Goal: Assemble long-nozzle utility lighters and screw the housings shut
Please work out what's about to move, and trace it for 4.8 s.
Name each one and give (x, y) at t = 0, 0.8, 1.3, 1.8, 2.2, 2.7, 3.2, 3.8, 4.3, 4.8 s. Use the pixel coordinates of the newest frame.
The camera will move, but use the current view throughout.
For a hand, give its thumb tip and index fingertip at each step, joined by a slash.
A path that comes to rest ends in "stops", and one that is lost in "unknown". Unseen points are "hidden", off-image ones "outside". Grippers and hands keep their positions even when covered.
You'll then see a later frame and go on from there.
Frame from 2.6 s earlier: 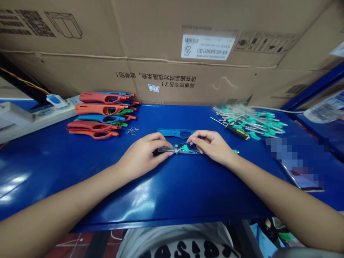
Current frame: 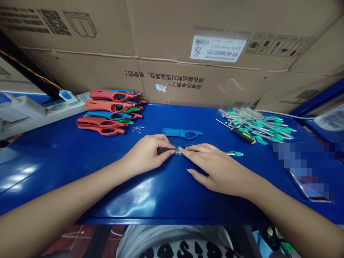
blue lighter body with green trigger and metal nozzle: (183, 150) (182, 150) (183, 150) (183, 151) (185, 151) (186, 151) (186, 151) (189, 151) stops
left hand: (174, 151)/(178, 151) (171, 151)/(173, 151) (168, 151)/(171, 149) (168, 152)/(169, 152) (168, 152)/(172, 153) (169, 152)/(170, 152) (171, 153)/(169, 151) (180, 169)/(192, 156) stops
right hand: (189, 170)/(179, 152) (196, 175)/(181, 153) (195, 168)/(182, 153) (197, 170)/(181, 154) (195, 160)/(183, 148) (199, 156)/(198, 155) (199, 155)/(199, 155) (198, 154)/(201, 154) (202, 155)/(204, 159) (204, 153)/(203, 157)

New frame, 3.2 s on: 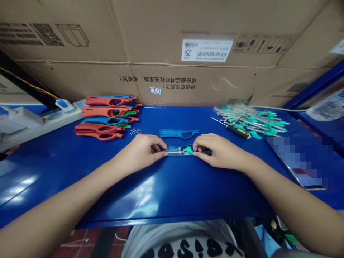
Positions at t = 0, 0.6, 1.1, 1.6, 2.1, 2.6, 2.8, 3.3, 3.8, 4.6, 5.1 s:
left hand: (169, 153)/(167, 152) (179, 168)/(189, 155) stops
right hand: (196, 154)/(196, 154) (195, 152)/(198, 152) (199, 153)/(201, 157) (201, 151)/(200, 155) (199, 151)/(201, 153) (199, 152)/(200, 155) (201, 142)/(194, 143) (200, 151)/(200, 152) (202, 152)/(199, 153) (201, 152)/(200, 153) (199, 151)/(198, 153)

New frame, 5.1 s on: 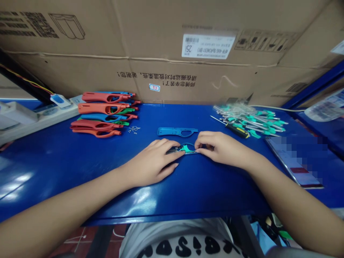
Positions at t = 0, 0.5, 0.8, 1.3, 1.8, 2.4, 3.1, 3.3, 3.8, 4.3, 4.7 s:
blue lighter housing cover: (177, 132) (177, 132) (177, 132) (177, 132) (177, 132) (181, 130) (183, 146) stops
left hand: (177, 164)/(187, 154) (177, 164)/(188, 155) (176, 163)/(187, 155) (176, 163)/(186, 155) (173, 158)/(178, 151) (171, 148)/(178, 131) (174, 153)/(178, 142) (174, 155)/(177, 146) (173, 157)/(176, 146) (173, 156)/(177, 147) (173, 153)/(176, 143)
right hand: (198, 150)/(197, 152) (198, 147)/(195, 150) (199, 141)/(193, 141) (197, 152)/(195, 152) (201, 138)/(189, 135) (198, 134)/(202, 131) (195, 150)/(190, 137) (194, 153)/(189, 144) (192, 155)/(189, 146) (190, 155)/(186, 144) (191, 151)/(187, 146)

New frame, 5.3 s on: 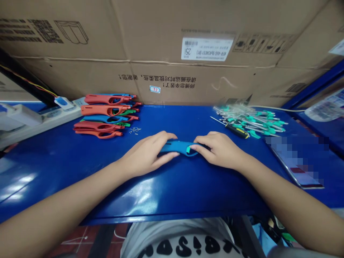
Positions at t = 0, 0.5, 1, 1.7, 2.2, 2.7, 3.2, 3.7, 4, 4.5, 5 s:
blue lighter body with green trigger and metal nozzle: (182, 148) (179, 154) (182, 150) (174, 134) (179, 145) (177, 146) (177, 148) (183, 149) (182, 151) (187, 157) (185, 158)
blue lighter housing cover: (181, 147) (178, 154) (181, 150) (173, 134) (178, 145) (176, 147) (177, 148) (181, 149) (181, 151) (186, 157) (184, 158)
green nozzle collar: hidden (231, 145) (238, 145) (214, 126) (195, 143) (194, 145) (193, 146) (201, 145) (202, 146) hidden hidden
black and yellow screwdriver: (233, 128) (233, 128) (233, 128) (233, 128) (233, 128) (233, 128) (233, 128) (231, 126) (230, 125) (174, 130) (155, 136)
left hand: (177, 154)/(176, 141) (180, 160)/(169, 160) (175, 156)/(166, 154) (166, 142)/(162, 140) (173, 152)/(167, 154) (175, 147)/(170, 160) (174, 154)/(162, 160) (170, 155)/(175, 144) (165, 157)/(172, 150) (176, 165)/(180, 159) (175, 167)/(179, 159)
right hand: (191, 147)/(195, 149) (187, 155)/(181, 155) (192, 153)/(193, 153) (214, 129)/(213, 127) (194, 148)/(191, 145) (197, 147)/(192, 144) (193, 149)/(191, 148) (204, 139)/(210, 132) (231, 132)/(235, 129) (176, 130)/(177, 131) (157, 135)/(159, 136)

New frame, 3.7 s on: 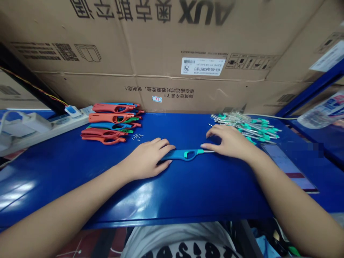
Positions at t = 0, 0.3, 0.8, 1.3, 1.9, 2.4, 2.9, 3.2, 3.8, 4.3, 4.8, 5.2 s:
blue lighter body with green trigger and metal nozzle: (183, 154) (182, 156) (187, 162) (185, 163) (186, 162) (190, 162) (193, 161) stops
blue lighter housing cover: (182, 155) (181, 156) (186, 162) (184, 163) (185, 163) (189, 162) (192, 162) stops
green nozzle collar: (200, 151) (200, 152) hidden hidden hidden (208, 156) hidden hidden hidden hidden hidden hidden
black and yellow screwdriver: (228, 133) (227, 132) (173, 138) (155, 143) (156, 138) (201, 127) (207, 133) (204, 135) (203, 137) (203, 138) stops
small silver screw: hidden hidden hidden hidden (136, 138) (173, 137) (181, 154) (178, 158) (179, 161) stops
left hand: (171, 160)/(175, 150) (166, 162)/(172, 156) (176, 170)/(180, 164) (176, 171)/(180, 164) (176, 171)/(179, 165) (179, 171)/(185, 163) (183, 166)/(184, 151) (179, 160)/(181, 158) (181, 165)/(181, 163) stops
right hand: (203, 145)/(209, 139) (228, 139)/(232, 136) (177, 137)/(178, 138) (159, 141)/(161, 142) (161, 136)/(163, 138) (211, 111)/(209, 120) (212, 115)/(212, 127) (210, 117)/(210, 129) (207, 119)/(208, 130) (206, 121)/(208, 131) stops

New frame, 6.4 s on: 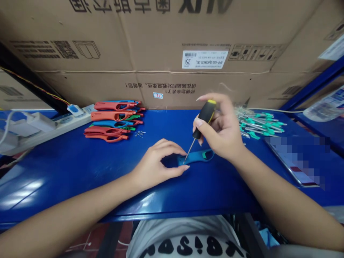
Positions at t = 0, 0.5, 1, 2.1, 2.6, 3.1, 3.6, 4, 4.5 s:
blue lighter body with green trigger and metal nozzle: (196, 156) (197, 156) (193, 157) (189, 159) (190, 160) (191, 159) (192, 158) (193, 158) (194, 157)
blue lighter housing cover: (195, 157) (196, 157) (192, 158) (188, 160) (189, 160) (190, 160) (190, 159) (192, 158) (193, 158)
black and yellow screwdriver: (201, 126) (200, 124) (193, 128) (188, 135) (185, 134) (184, 136) (189, 136) (190, 135) (186, 136)
left hand: (188, 168)/(188, 157) (186, 163)/(186, 162) (187, 171)/(187, 153) (183, 168)/(186, 156) (183, 168)/(186, 160) (183, 168)/(184, 162) stops
right hand: (191, 124)/(200, 100) (194, 120)/(201, 96) (187, 133)/(189, 103) (185, 144)/(179, 117) (183, 145)/(176, 114) (185, 143)/(174, 118) (180, 146)/(176, 124) (184, 143)/(178, 122) (192, 130)/(178, 116)

